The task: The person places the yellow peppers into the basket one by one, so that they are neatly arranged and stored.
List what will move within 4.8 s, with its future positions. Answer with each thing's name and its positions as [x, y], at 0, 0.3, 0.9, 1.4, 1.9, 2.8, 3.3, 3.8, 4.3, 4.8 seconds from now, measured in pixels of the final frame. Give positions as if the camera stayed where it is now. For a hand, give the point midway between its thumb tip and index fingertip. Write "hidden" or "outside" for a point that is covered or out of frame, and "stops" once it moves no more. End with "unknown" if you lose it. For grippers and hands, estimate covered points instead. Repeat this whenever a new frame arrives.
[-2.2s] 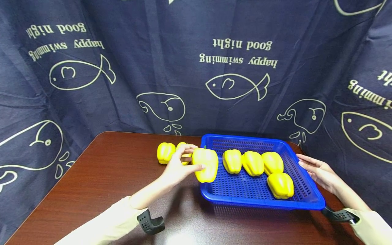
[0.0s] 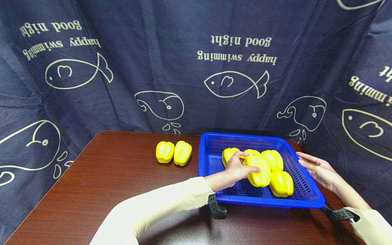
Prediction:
yellow bell pepper: [258, 171] [259, 173] [261, 178] [261, 182] stops
left hand: [256, 164] [256, 166] [259, 171] [260, 176] [260, 176] [258, 176] [252, 170] [244, 162] [231, 155] [212, 149]

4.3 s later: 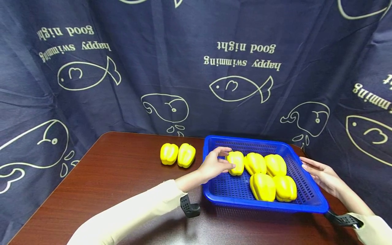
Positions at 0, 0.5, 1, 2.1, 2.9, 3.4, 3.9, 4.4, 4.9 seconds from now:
left hand: [235, 159] [216, 151] [190, 145] [163, 142] [166, 146] [166, 147] [167, 149] stops

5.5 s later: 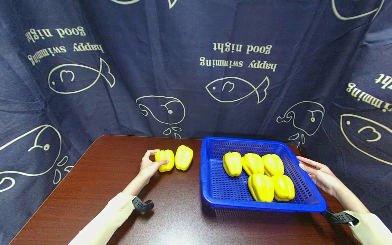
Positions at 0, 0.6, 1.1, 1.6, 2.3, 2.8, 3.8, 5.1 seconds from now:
yellow bell pepper: [165, 161] [164, 162] [168, 165] [176, 161] [197, 159] [213, 162] [232, 168] [243, 178]
left hand: [163, 156] [162, 158] [167, 161] [174, 154] [195, 154] [212, 156] [232, 164] [243, 174]

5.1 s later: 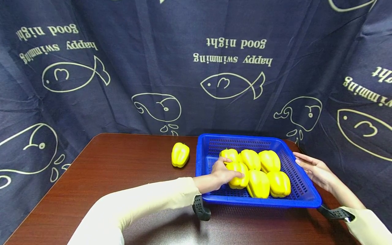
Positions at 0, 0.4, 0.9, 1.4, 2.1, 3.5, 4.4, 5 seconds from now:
left hand: [238, 170] [238, 174] [238, 175] [238, 177] [236, 179] [222, 160] [189, 152] [180, 147]

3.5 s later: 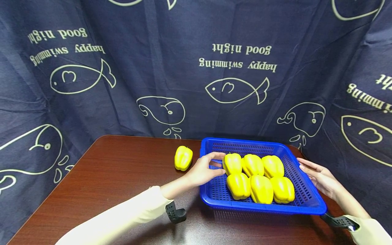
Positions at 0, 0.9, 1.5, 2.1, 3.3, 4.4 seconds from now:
left hand: [226, 164] [193, 155] [183, 151] [181, 150] [182, 151] [181, 154]

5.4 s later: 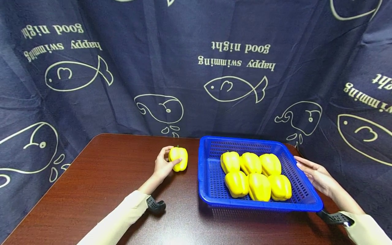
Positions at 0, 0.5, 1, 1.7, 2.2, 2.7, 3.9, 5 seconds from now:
yellow bell pepper: [178, 159] [178, 158] [183, 155] [198, 148] [209, 148] [222, 151] [256, 157] [270, 163]
left hand: [177, 154] [176, 152] [181, 150] [196, 142] [207, 142] [220, 143] [255, 150] [266, 157]

